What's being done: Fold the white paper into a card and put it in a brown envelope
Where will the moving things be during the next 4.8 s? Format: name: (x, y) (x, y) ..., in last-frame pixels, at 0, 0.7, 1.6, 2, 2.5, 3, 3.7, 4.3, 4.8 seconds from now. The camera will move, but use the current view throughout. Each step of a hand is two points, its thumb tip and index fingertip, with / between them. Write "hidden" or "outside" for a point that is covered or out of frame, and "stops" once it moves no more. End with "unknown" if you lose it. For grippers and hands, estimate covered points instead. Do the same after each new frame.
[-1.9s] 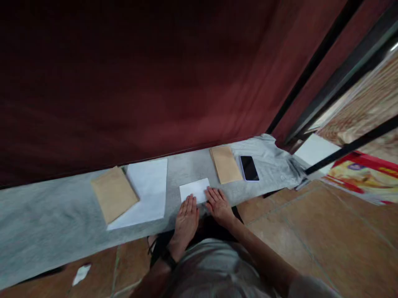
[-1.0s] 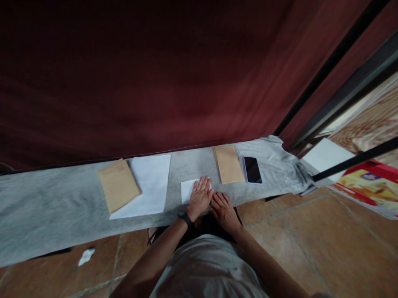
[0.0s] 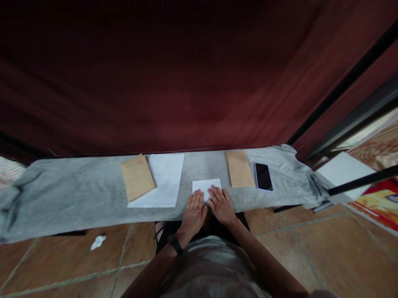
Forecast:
left hand: (203, 208)/(203, 194) (203, 197)/(202, 185) (208, 199)/(204, 187) (209, 206)/(202, 192) (208, 206)/(202, 191) (218, 214)/(215, 198) (208, 214)/(207, 198) (209, 209)/(207, 197) (199, 192)/(198, 182)
right hand: (209, 201)/(208, 191) (211, 198)/(210, 191) (213, 196)/(211, 185) (214, 197)/(215, 185) (211, 208)/(212, 194) (216, 209)/(215, 196) (216, 207)/(217, 194) (215, 198)/(214, 188) (217, 186)/(213, 177)

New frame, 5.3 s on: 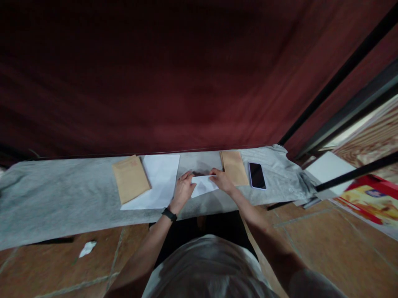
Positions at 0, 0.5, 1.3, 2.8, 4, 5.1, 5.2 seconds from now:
folded white paper card: (204, 185) (206, 194) (206, 195) (205, 196) (203, 188) stops
left hand: (192, 183)/(195, 176) (192, 207)/(200, 200) (202, 200)/(199, 189) (195, 211)/(200, 199) (192, 193)/(190, 182) (212, 206)/(211, 190) (212, 207)/(211, 190)
right hand: (212, 177)/(208, 176) (221, 203)/(214, 201) (211, 198)/(212, 187) (213, 210)/(210, 189) (214, 184)/(215, 174) (214, 200)/(211, 189) (214, 200)/(211, 189)

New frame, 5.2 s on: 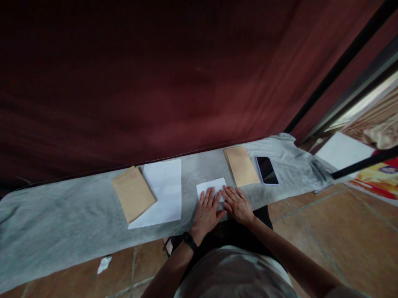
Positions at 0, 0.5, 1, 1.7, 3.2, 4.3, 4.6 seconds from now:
left hand: (225, 212)/(221, 193) (227, 215)/(222, 194) (227, 213)/(222, 194) (220, 205)/(219, 192) (208, 206)/(207, 191) (210, 201)/(203, 189) (199, 204)/(195, 191)
right hand: (225, 203)/(221, 192) (225, 203)/(221, 192) (225, 202)/(220, 192) (227, 207)/(221, 196) (214, 200)/(211, 187) (224, 204)/(222, 191) (224, 204)/(222, 192)

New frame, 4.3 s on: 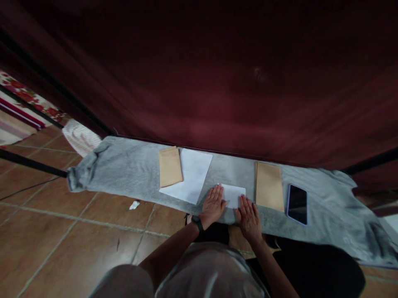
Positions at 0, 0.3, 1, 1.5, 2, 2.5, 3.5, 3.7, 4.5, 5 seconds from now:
left hand: (226, 202)/(224, 189) (215, 200)/(216, 187) (227, 226)/(228, 207) (220, 225)/(222, 207) (234, 203)/(230, 189) (228, 200)/(224, 185) (236, 216)/(237, 201) (235, 220)/(238, 206) (226, 215)/(225, 198) (190, 182)/(182, 173)
right hand: (237, 212)/(240, 199) (238, 212)/(240, 200) (233, 221)/(233, 207) (238, 222)/(240, 207) (235, 201)/(234, 189) (238, 201)/(242, 189) unknown

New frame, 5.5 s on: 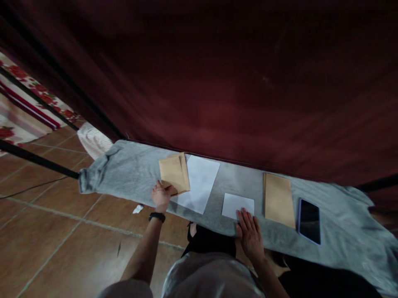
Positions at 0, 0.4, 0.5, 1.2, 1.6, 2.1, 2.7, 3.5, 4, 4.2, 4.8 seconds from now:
brown envelope: (174, 175) (183, 179) (184, 180) (200, 188) stops
right hand: (239, 227)/(239, 214) (238, 227)/(239, 213) (238, 227)/(239, 213) (239, 226)/(239, 212) (241, 227)/(239, 213) (242, 212)/(240, 201) (242, 211)/(245, 199) (245, 213)/(246, 200) (242, 227)/(245, 212) (246, 229)/(250, 213) (246, 229)/(248, 214)

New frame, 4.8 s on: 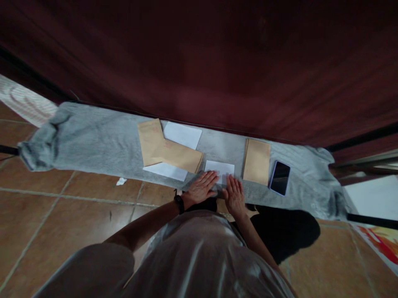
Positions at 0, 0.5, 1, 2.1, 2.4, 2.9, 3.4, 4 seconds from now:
folded white paper card: (219, 173) (219, 173) (219, 173) (219, 173) (219, 172) (220, 162) (222, 173) (222, 174)
left hand: (215, 193)/(218, 178) (214, 195)/(216, 179) (209, 192)/(210, 177) (216, 178)/(218, 166) (216, 179)/(217, 165) (211, 170)/(204, 154) (208, 181)/(217, 175) (196, 170)/(196, 169)
right hand: (223, 191)/(226, 178) (220, 194)/(222, 180) (227, 194)/(230, 181) (223, 170)/(223, 162) (223, 169)/(223, 163) (231, 164)/(227, 164) (228, 185)/(222, 181) (221, 181)/(217, 175)

